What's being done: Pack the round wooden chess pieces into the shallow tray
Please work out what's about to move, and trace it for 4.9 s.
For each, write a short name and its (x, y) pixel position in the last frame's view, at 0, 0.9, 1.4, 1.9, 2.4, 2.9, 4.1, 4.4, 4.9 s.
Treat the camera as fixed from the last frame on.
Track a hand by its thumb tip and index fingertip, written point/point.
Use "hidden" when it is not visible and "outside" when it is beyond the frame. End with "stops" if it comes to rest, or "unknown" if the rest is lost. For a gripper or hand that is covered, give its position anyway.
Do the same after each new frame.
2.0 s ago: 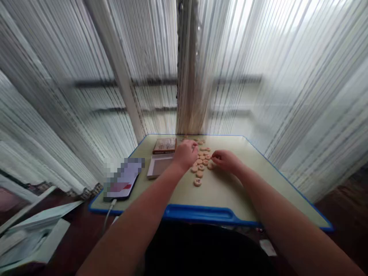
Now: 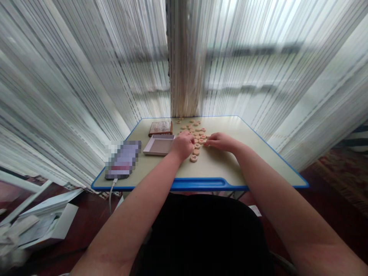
round wooden chess piece with red character: (196, 152) (196, 152) (196, 152) (197, 152) (197, 150) (198, 152) (204, 150) stops
right hand: (205, 142)/(206, 146) (205, 144)/(205, 146) (196, 154)/(196, 152) (197, 150)/(199, 153) (197, 148)/(200, 152) (199, 150)/(196, 148) (205, 139)/(201, 139) (206, 138)/(202, 139) (200, 141)/(193, 141)

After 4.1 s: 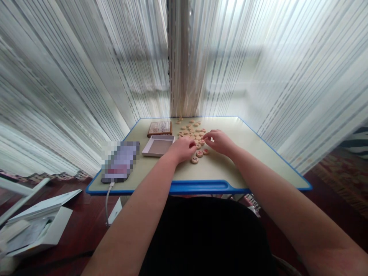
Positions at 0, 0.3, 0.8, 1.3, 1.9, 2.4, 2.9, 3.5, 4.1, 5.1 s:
left hand: (195, 147)/(195, 148) (193, 145)/(195, 147) (184, 144)/(190, 144) (191, 144)/(194, 146) (191, 145)/(193, 146) (191, 145)/(193, 146) (192, 145)/(193, 146) stops
right hand: (206, 140)/(202, 140) (207, 139)/(203, 140) (201, 142)/(194, 142) (202, 145)/(196, 146) (201, 144)/(199, 144) (202, 142)/(200, 142) (202, 139)/(200, 140) (204, 139)/(198, 139) (203, 141)/(200, 142) (204, 142)/(200, 141)

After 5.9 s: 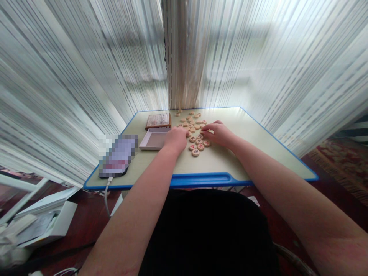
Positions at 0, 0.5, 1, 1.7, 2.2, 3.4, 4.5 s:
right hand: (202, 132)/(201, 133) (204, 131)/(201, 131) (216, 127)/(210, 125) (212, 127)/(211, 126) (214, 127)/(211, 127) (206, 131)/(202, 130) (205, 128)/(202, 124)

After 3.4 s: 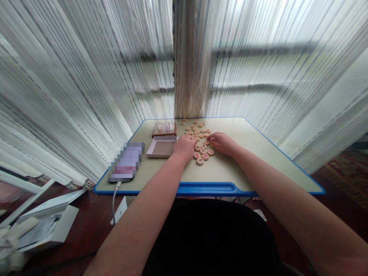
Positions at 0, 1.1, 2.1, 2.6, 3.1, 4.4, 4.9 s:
right hand: (210, 140)/(206, 139) (209, 137)/(206, 133) (211, 135)/(211, 136) (211, 134)/(211, 134) (210, 132)/(210, 136) (201, 138)/(203, 138) (203, 133)/(203, 139)

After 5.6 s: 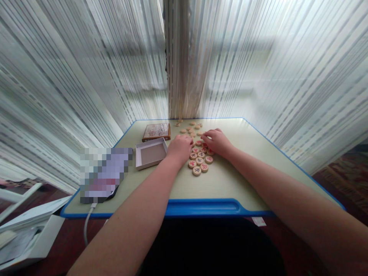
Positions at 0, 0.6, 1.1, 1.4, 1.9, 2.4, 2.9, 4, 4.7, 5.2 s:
left hand: (193, 144)/(192, 145) (191, 142)/(192, 143) (183, 142)/(189, 141) (185, 142)/(188, 142) (184, 144)/(189, 144) (184, 144)/(190, 145) (184, 143)/(189, 143) (184, 143)/(189, 144) (181, 143)/(184, 141) (184, 143)/(186, 144)
right hand: (202, 135)/(201, 139) (199, 137)/(196, 136) (202, 135)/(199, 136) (203, 137)/(201, 139) (206, 138)/(204, 138) (206, 135)/(203, 136) (207, 136)/(203, 136) (205, 138)/(202, 139) (192, 148)/(188, 145) (191, 150)/(188, 145)

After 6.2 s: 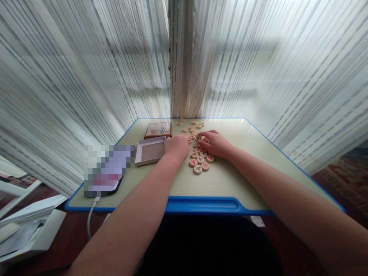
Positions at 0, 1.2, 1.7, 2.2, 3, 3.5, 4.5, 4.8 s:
left hand: (184, 142)/(189, 138) (192, 142)/(188, 145) (189, 140)/(185, 144) (183, 144)/(188, 141) (182, 141)/(187, 141) (179, 141)/(183, 141) (197, 141)/(192, 135) (198, 141)/(190, 136)
right hand: (198, 141)/(197, 135) (203, 135)/(201, 138) (207, 130)/(205, 133) (206, 133)/(205, 137) (200, 134)/(193, 134) (197, 134)/(194, 135) (196, 130)/(193, 131) (197, 132)/(196, 133)

